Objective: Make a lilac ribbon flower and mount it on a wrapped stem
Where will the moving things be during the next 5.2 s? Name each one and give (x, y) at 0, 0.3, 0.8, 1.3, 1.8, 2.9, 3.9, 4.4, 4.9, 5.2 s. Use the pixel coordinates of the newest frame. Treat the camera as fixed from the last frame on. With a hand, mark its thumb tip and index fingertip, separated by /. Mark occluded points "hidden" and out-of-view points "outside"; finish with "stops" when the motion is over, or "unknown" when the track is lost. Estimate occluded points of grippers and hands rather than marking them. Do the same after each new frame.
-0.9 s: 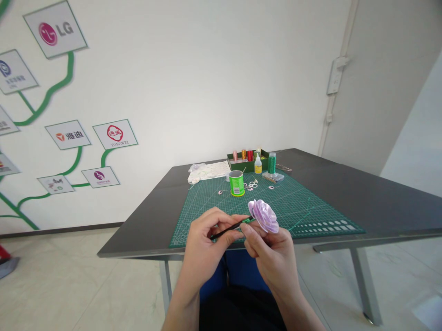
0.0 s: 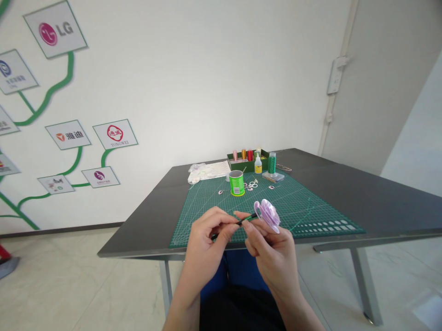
lilac ribbon flower on green-wrapped stem: (266, 215) (267, 215) (268, 213) (258, 203) (255, 198) (246, 191) (250, 197) (250, 196) stops
left hand: (240, 221)/(244, 230) (239, 222)/(244, 230) (239, 222)/(241, 229) (233, 217)/(233, 224) (232, 216)/(236, 216) (234, 213)/(233, 215) (236, 213)/(234, 218) (237, 213)/(235, 215) (237, 213)/(236, 214) (239, 213)/(237, 222)
right hand: (242, 222)/(233, 224) (241, 222)/(232, 223) (242, 221)/(238, 237) (243, 219)/(230, 226) (244, 222)/(232, 211) (243, 219)/(232, 207) (242, 218)/(230, 208) (242, 218)/(231, 208) (242, 215)/(232, 205) (242, 215)/(233, 205)

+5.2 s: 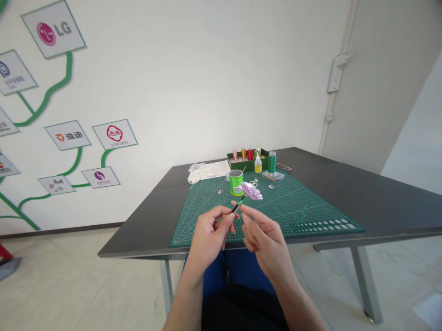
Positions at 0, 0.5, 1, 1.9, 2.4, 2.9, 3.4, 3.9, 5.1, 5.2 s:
lilac ribbon flower on green-wrapped stem: (250, 192) (253, 194) (254, 195) (252, 193) (254, 192) (254, 192) (255, 196) (262, 206) (285, 234) (289, 237)
left hand: (239, 213)/(236, 221) (238, 212)/(240, 220) (238, 213)/(236, 225) (242, 216)/(232, 224) (239, 211)/(235, 228) (243, 214)/(237, 225) (244, 216)/(234, 223) (248, 222)/(235, 228) (254, 240)/(254, 262) (253, 240)/(254, 264)
right hand: (242, 215)/(232, 204) (243, 214)/(232, 205) (242, 215)/(232, 205) (241, 215)/(230, 207) (243, 214)/(231, 211) (243, 213)/(229, 209) (243, 214)/(231, 210) (245, 213)/(245, 226) (255, 211)/(251, 225) (255, 212)/(252, 225)

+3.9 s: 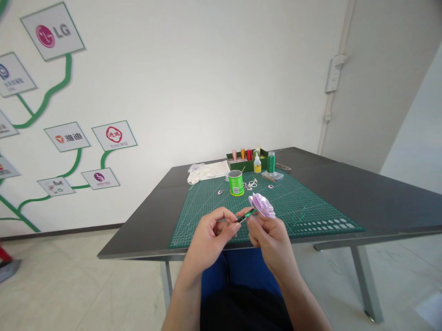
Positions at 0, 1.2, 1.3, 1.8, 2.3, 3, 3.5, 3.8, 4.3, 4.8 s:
lilac ribbon flower on green-wrapped stem: (260, 206) (283, 234) (286, 237) (265, 209) (257, 203) (254, 198) stops
left hand: (246, 222)/(234, 229) (251, 240)/(253, 262) (251, 240)/(252, 264) (245, 228)/(244, 238) (245, 224)/(232, 229) (235, 213)/(231, 224) (245, 216)/(230, 222) (239, 210)/(238, 226) (241, 213)/(235, 227) (245, 218)/(234, 225)
right hand: (243, 213)/(243, 226) (254, 212)/(249, 225) (253, 213)/(250, 225) (249, 214)/(247, 224) (249, 213)/(245, 223) (248, 213)/(236, 216) (247, 213)/(237, 216) (247, 213)/(236, 216) (246, 215)/(234, 217) (244, 215)/(232, 215)

